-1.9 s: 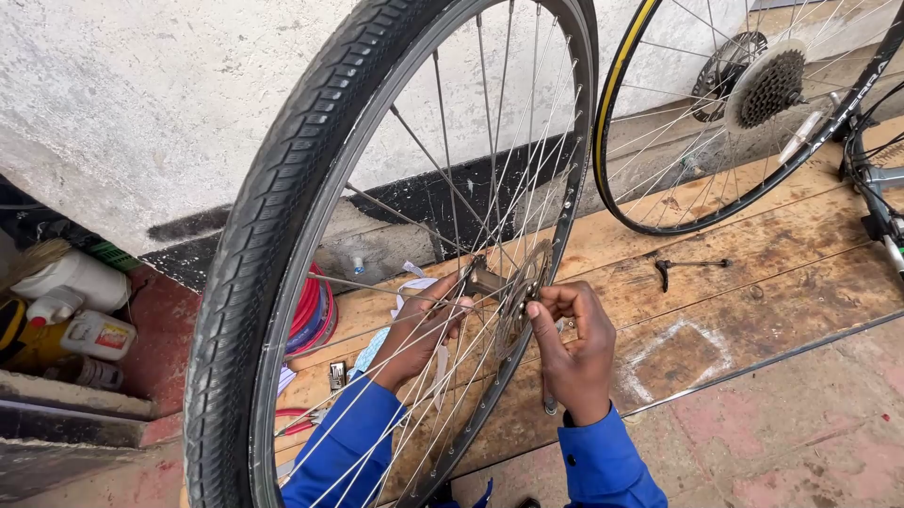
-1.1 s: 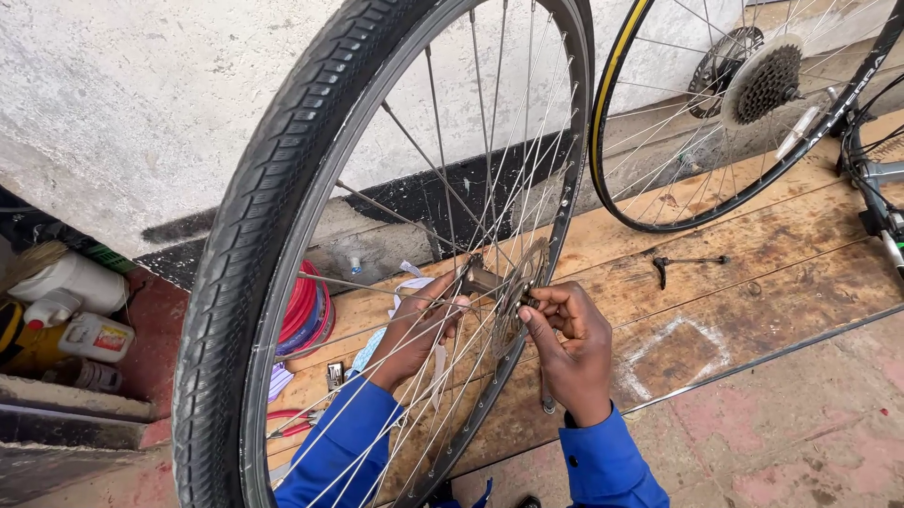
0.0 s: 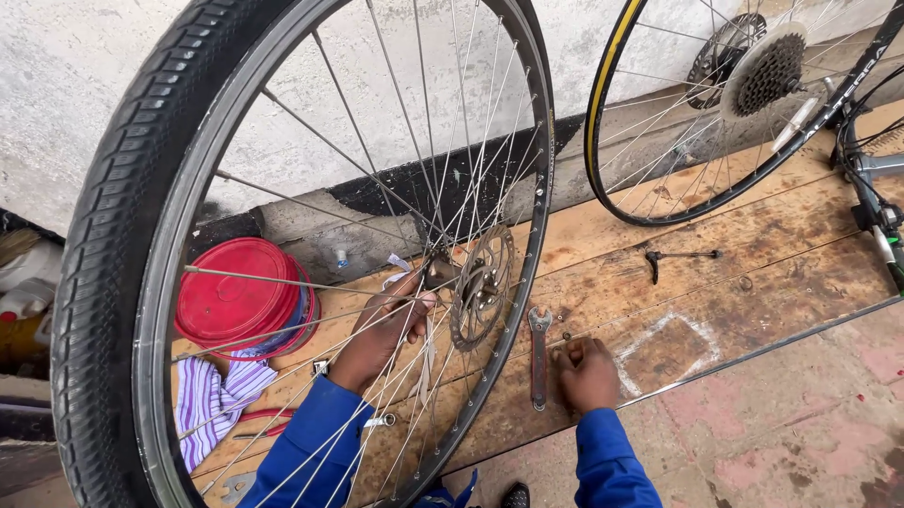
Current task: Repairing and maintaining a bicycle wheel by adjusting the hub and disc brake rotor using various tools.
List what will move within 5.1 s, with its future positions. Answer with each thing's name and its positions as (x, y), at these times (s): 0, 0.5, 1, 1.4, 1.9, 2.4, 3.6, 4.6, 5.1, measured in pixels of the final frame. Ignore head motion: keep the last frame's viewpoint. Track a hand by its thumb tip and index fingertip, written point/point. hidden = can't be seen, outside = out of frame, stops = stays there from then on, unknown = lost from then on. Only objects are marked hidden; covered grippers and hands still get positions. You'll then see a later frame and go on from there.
bicycle wheel with black tire and disc rotor: (444, 274) (455, 274) (461, 279) (465, 279) (455, 293) (455, 295) (481, 276) (527, 283) (481, 277)
large silver combination wrench: (417, 286) (422, 289) (426, 292) (429, 296) (418, 306) (419, 307) (436, 288) (448, 298) (380, 356)
left hand: (428, 299)/(428, 270) (440, 297)/(439, 266) (442, 304)/(440, 270) (446, 306)/(444, 271) (435, 316)/(437, 284) (437, 319)/(444, 300) (461, 291)/(453, 249) (484, 308)/(478, 280) (388, 328)/(401, 338)
right hand: (558, 358)/(569, 353) (559, 355)/(565, 354) (572, 348)/(578, 349) (539, 316)/(541, 303) (502, 323)/(502, 312) (497, 322)/(521, 235) (531, 286)/(549, 243) (499, 389)/(488, 370) (448, 372)/(449, 343)

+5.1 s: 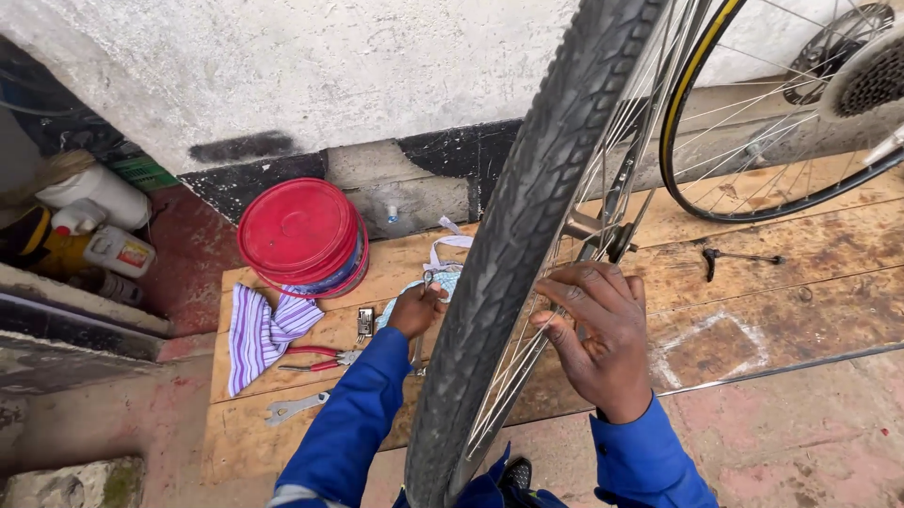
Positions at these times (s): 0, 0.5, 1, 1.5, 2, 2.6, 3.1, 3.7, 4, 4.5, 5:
bicycle wheel with black tire and disc rotor: (579, 229) (559, 213) (571, 205) (536, 218) (596, 68) (514, 225) (503, 230) (510, 231) (515, 230) (515, 227) (523, 227)
large silver combination wrench: (422, 310) (432, 321) (397, 207) (405, 11) outside (615, 299) (546, 269) (658, 295) (638, 278) (769, 340) (657, 296)
left hand: (434, 285)/(444, 296) (427, 355)/(411, 342) (433, 256)/(430, 266) outside/(85, 161) outside (462, 276)/(498, 164) (502, 188)/(529, 194) (508, 187)/(534, 195) (514, 187)/(539, 196) (514, 185)/(539, 193) (521, 183)/(545, 193)
right hand: (534, 316)/(533, 291) (519, 294)/(521, 273) (516, 294)/(515, 266) (497, 322)/(490, 289) (615, 417)/(625, 261) (602, 327)/(581, 331) (552, 300)/(533, 326) (639, 323)/(600, 326) (626, 312)/(594, 323) (719, 351)/(676, 342) (602, 325)/(566, 338)

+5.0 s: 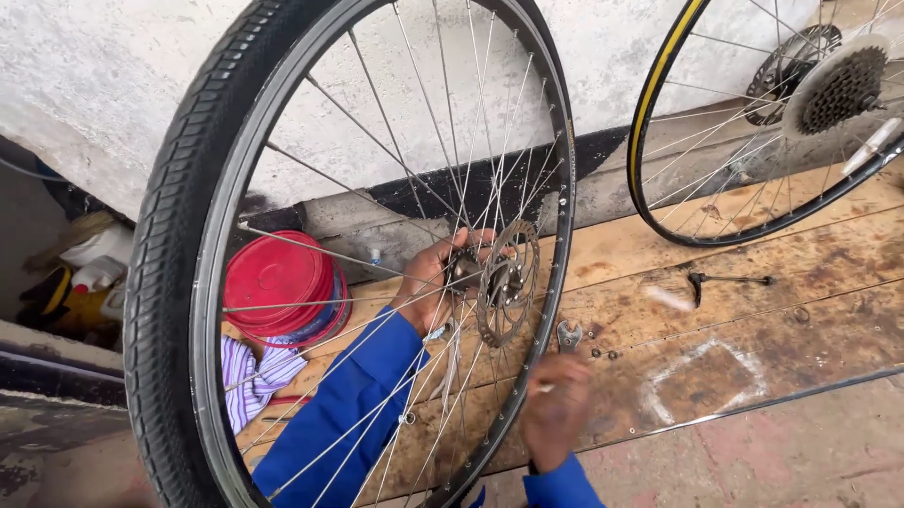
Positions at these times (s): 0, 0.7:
large silver combination wrench: (614, 336) (589, 346)
right hand: (562, 368)/(526, 384) (567, 384)/(562, 420)

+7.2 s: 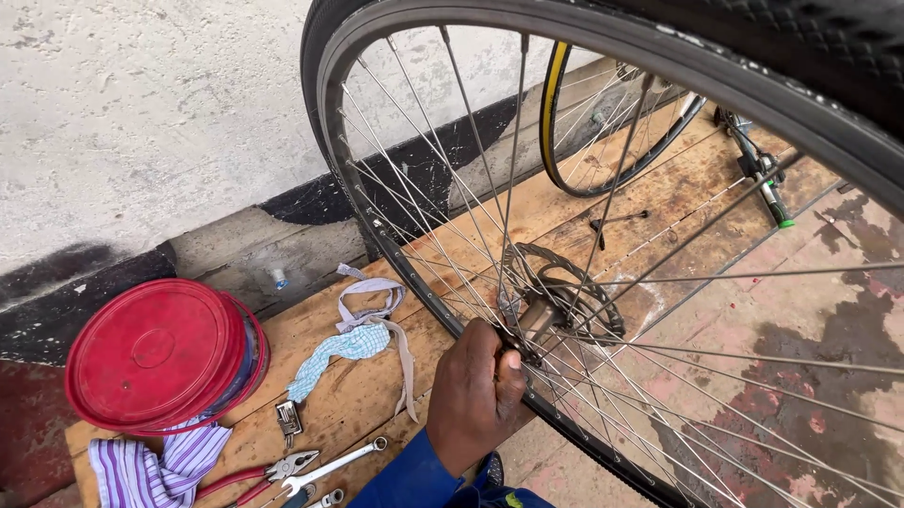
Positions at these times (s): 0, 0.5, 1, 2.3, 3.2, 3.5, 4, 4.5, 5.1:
bicycle wheel with black tire and disc rotor: (540, 317) (528, 299) (544, 323) (500, 332) (495, 329) (496, 332) (460, 345) (455, 342) (453, 346)
red-handled pliers: (261, 477) (261, 477) (261, 477) (261, 477) (234, 488) (230, 490) (377, 380) (426, 392) (385, 377)
left hand: (514, 355)/(498, 368) (506, 324)/(484, 309) (569, 333)/(480, 280) (495, 346)/(477, 296) (486, 348)/(476, 298) (488, 348)/(476, 298) (460, 369)/(454, 313) (403, 413)/(397, 294) (276, 354)/(269, 330)

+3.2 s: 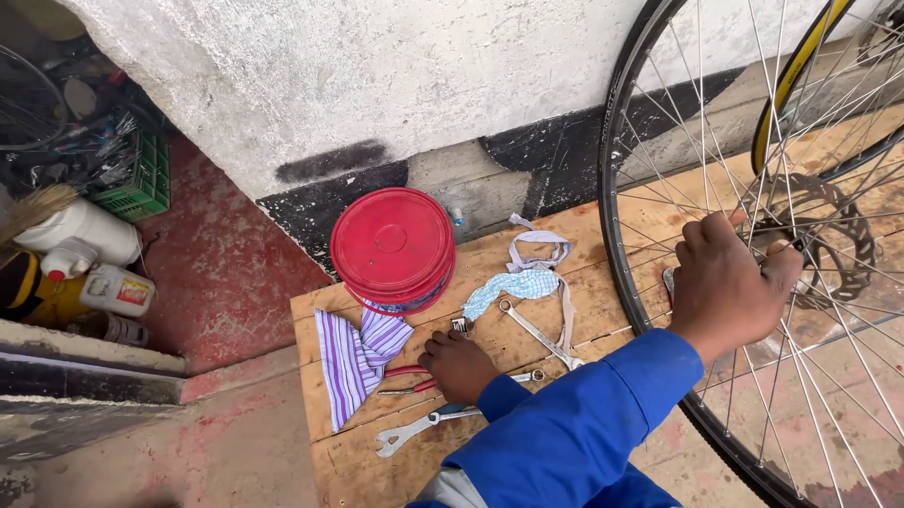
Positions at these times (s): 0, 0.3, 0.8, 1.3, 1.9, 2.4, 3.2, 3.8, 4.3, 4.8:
bicycle wheel with black tire and disc rotor: (774, 247) (773, 250) (740, 253) (707, 263) (698, 269) (688, 269) (685, 279) (589, 322) (582, 322) (566, 328)
red-handled pliers: (412, 378) (416, 376) (554, 314) (631, 320) (620, 287) (617, 277) (602, 293) (545, 318) (530, 333) (594, 405)
purple striped cloth: (356, 357) (356, 357) (356, 357) (356, 357) (356, 357) (348, 348) (528, 344) (521, 350) (506, 364) (523, 350)
left hand: (781, 253)/(737, 226) (782, 254)/(737, 226) (768, 259)/(714, 235) (733, 274)/(667, 207) (549, 240)/(532, 226) (353, 359)/(311, 365) (515, 351)/(503, 362) (517, 340)/(525, 334) (492, 347)/(490, 342) (508, 304)/(508, 284)
right hand: (444, 379)/(427, 365) (446, 381)/(434, 362) (544, 342)/(556, 323) (604, 314)/(625, 305) (595, 302)/(638, 287) (597, 296)/(638, 280) (576, 311)/(573, 310) (522, 331)/(519, 331) (525, 345)/(529, 366) (587, 417)/(589, 420)

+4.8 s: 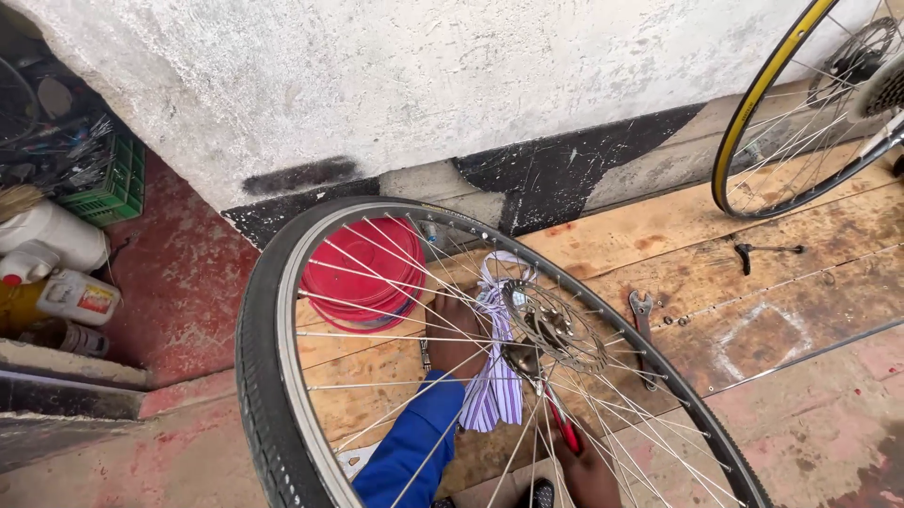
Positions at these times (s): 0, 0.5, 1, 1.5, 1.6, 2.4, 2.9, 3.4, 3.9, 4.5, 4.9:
bicycle wheel with black tire and disc rotor: (537, 343) (535, 329) (533, 317) (533, 321) (533, 325) (537, 326) (561, 341) (531, 325) (525, 342) (527, 347) (535, 349)
red-handled pliers: (561, 421) (667, 459) (792, 504) (741, 476) (736, 471) (744, 429) (776, 438) (674, 456) (689, 456) (678, 392) (712, 422)
light blue patterned cloth: (491, 301) (485, 284) (336, 355) (413, 332) (561, 329) (577, 303) (646, 306) (576, 297) (561, 342) (662, 476) outside
left hand: (479, 316)/(480, 297) (477, 303)/(474, 292) (313, 356)/(314, 351) (392, 333)/(383, 256) (502, 322)/(503, 254) (461, 276)/(443, 273) (486, 289)/(464, 285) (474, 258)/(471, 251) (470, 289)/(460, 276) (516, 345)/(519, 331) (551, 376)/(547, 372)

